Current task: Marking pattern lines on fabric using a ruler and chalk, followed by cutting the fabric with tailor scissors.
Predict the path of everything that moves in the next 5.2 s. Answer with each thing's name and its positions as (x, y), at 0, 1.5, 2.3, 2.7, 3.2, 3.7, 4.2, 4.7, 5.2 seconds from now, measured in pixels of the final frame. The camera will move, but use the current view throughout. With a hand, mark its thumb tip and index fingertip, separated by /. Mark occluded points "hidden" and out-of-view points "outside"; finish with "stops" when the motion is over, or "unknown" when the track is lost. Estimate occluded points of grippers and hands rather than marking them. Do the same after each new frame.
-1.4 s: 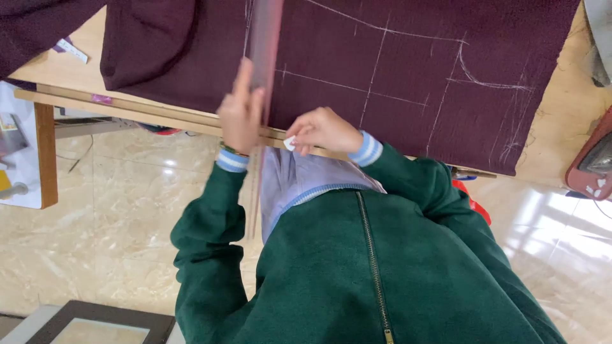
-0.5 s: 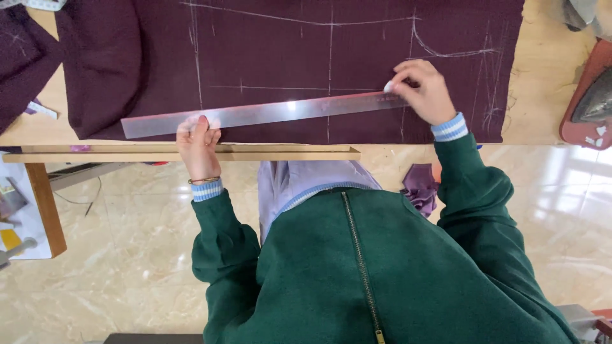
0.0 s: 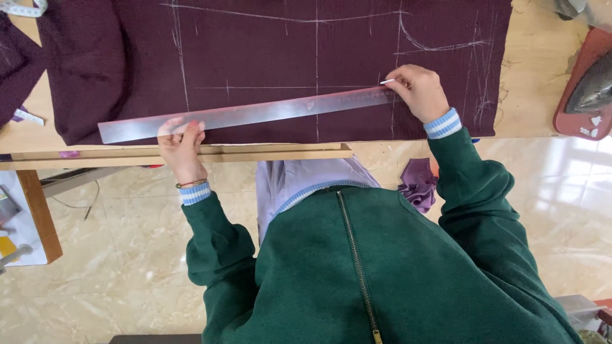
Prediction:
clear plastic ruler with pink edge: (263, 112) (250, 107) (251, 104) (213, 103) (209, 95) stops
white tailor's chalk: (387, 82) (361, 87) (295, 88) (330, 83) (318, 90) (320, 90) (307, 90) (270, 90) (298, 111)
left hand: (194, 122)/(180, 121) (185, 110)/(171, 116) (185, 108)/(173, 110) (144, 104)/(129, 105) (146, 89)/(131, 91) (147, 87)/(134, 89) (147, 89)/(133, 92) (148, 90)/(136, 93) (144, 85)/(132, 94)
right hand: (386, 82)/(389, 81) (360, 84)/(364, 86) (294, 86)/(297, 86) (328, 83)/(331, 80) (318, 90)/(318, 90) (320, 91)/(321, 90) (307, 92)/(309, 91) (271, 88)/(273, 90) (305, 93)/(313, 92)

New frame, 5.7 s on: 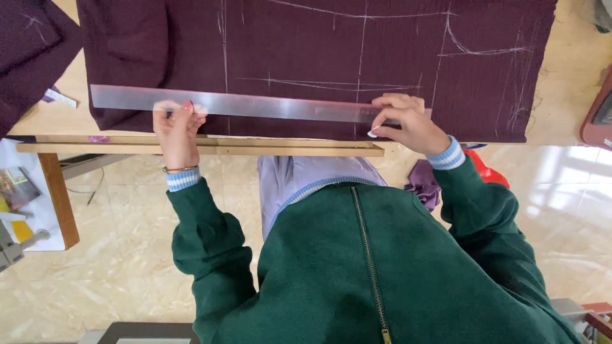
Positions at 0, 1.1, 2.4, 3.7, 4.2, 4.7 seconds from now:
clear plastic ruler with pink edge: (261, 107) (246, 72) (246, 74) (246, 74) (250, 71) (308, 92)
white tailor's chalk: (372, 134) (376, 85) hidden (340, 79) (419, 78) (438, 90)
left hand: (188, 102)/(179, 106) (174, 69)/(162, 75) (178, 74)/(166, 81) (177, 75)/(166, 82) (175, 74)/(162, 73) (236, 87)/(223, 89)
right hand: (373, 133)/(377, 127) (375, 85)/(377, 86) (293, 82)/(297, 92) (343, 81)/(348, 85) (413, 77)/(423, 82) (440, 87)/(443, 85)

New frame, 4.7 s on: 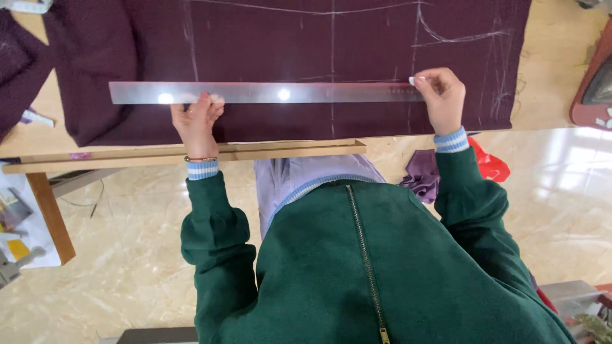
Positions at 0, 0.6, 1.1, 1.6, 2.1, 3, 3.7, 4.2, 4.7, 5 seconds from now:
clear plastic ruler with pink edge: (279, 93) (267, 83) (269, 83) (273, 84) (299, 119) (303, 123) (229, 114) (225, 99) (196, 84) (144, 79)
white tailor's chalk: (413, 80) (398, 78) (372, 77) (398, 90) (425, 104) (377, 139) (319, 152) (305, 152) (286, 138) (228, 138)
left hand: (206, 93)/(193, 96) (204, 77)/(191, 84) (205, 77)/(195, 86) (207, 78)/(198, 88) (217, 120)/(205, 125) (217, 125)/(211, 129) (292, 138)/(295, 129) (233, 142)/(234, 135) (63, 136)/(65, 132) outside
right hand: (414, 77)/(417, 75) (396, 77)/(399, 79) (370, 76)/(375, 78) (379, 79)/(386, 82) (426, 103)/(429, 100) (377, 138)/(378, 134) (317, 153)/(319, 148) (307, 151)/(306, 147) (289, 135)/(288, 134) (231, 135)/(229, 134)

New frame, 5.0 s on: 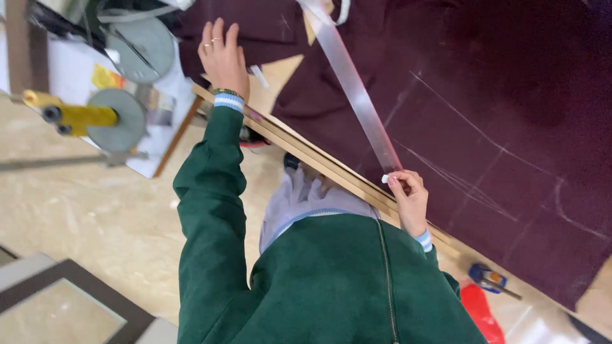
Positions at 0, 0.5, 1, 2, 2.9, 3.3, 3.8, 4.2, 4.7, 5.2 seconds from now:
clear plastic ruler with pink edge: (361, 103) (353, 73) (346, 69) (401, 87) (406, 90) (438, 95) (393, 121) (358, 140) (360, 133) (361, 135)
white tailor's chalk: (385, 179) (356, 158) (352, 150) (388, 149) (399, 153) (395, 176) (390, 201) (370, 201) hidden hidden
small cut piece of maroon fabric: (249, 33) (249, 33) (264, 23) (323, 89) (325, 75) (356, 124) (326, 94) (316, 96) (318, 95) (320, 100)
left hand: (237, 46)/(235, 26) outside outside (317, 83)/(319, 67) (319, 41)/(319, 33) (374, 81)/(409, 79) (332, 11)/(327, 9) (338, 15)/(332, 6) (343, 17)/(331, 17) (348, 19)/(342, 16)
right hand: (390, 178)/(389, 176) (360, 159)/(361, 156) (357, 150)/(357, 148) (392, 147)/(393, 145) (404, 153)/(405, 152) (423, 164)/(422, 160) (395, 203)/(394, 201) (369, 204)/(368, 203) (366, 202)/(366, 201) (364, 202)/(362, 202)

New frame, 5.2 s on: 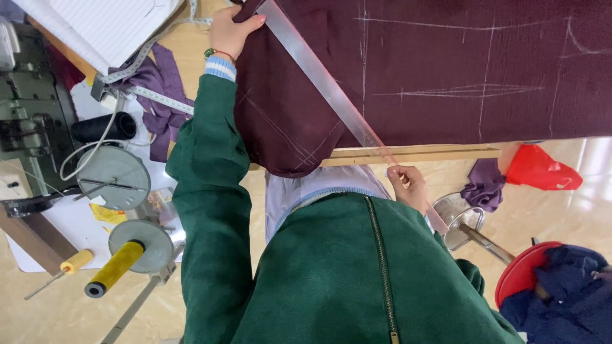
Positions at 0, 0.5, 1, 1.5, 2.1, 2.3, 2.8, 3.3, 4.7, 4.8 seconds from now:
clear plastic ruler with pink edge: (349, 113) (342, 116) (343, 114) (343, 114) (346, 117) (354, 117) (454, 66) (504, 45) (501, 39) (501, 40)
white tailor's chalk: hidden hidden hidden hidden hidden (403, 175) (524, 108) (583, 53) (462, 23) (465, 23)
small cut piece of maroon fabric: (290, 100) (292, 101) (292, 104) (292, 105) (291, 106) (276, 101) (253, 101) (333, 102) stops
left hand: (266, 15)/(257, 14) (265, 18)/(250, 11) (266, 19)/(249, 12) (267, 20)/(248, 13) (268, 19)/(249, 14) (228, 11)/(208, 1) (236, 54)/(194, 38) (421, 70)/(400, 38) (458, 69)/(451, 39) (458, 71)/(452, 38)
right hand: (391, 172)/(390, 173) (383, 176)/(382, 177) (385, 173)/(386, 173) (386, 172)/(386, 173) (386, 173)/(386, 174) (402, 173)/(402, 173) (531, 105)/(533, 102) (586, 47)/(585, 46) (461, 22)/(465, 20) (465, 22)/(469, 20)

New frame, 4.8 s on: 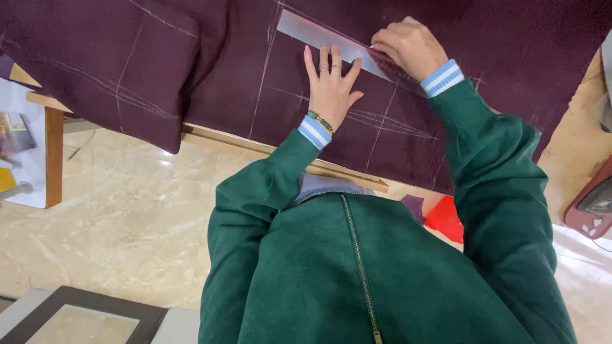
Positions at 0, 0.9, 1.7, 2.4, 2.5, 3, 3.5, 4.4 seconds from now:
clear plastic ruler with pink edge: (402, 76) (402, 77) (412, 82) (349, 91) (343, 94) (344, 104) (342, 108) (337, 61)
white tailor's chalk: (373, 46) hidden (411, 96) (348, 116) (360, 109) (375, 49) (370, 42) (376, 58)
left hand: (362, 94)/(359, 57) (361, 97)/(361, 55) (362, 67)/(354, 49) (349, 68)/(344, 70) (348, 48)/(335, 52) (360, 48)/(355, 52) (357, 53)/(351, 51) (365, 36)/(374, 16)
right hand: (373, 45)/(377, 44) (387, 22)/(390, 35) (412, 94)/(413, 94) (351, 114)/(349, 113) (363, 107)/(362, 107) (378, 47)/(378, 47) (376, 43)/(375, 45) (378, 54)/(380, 55)

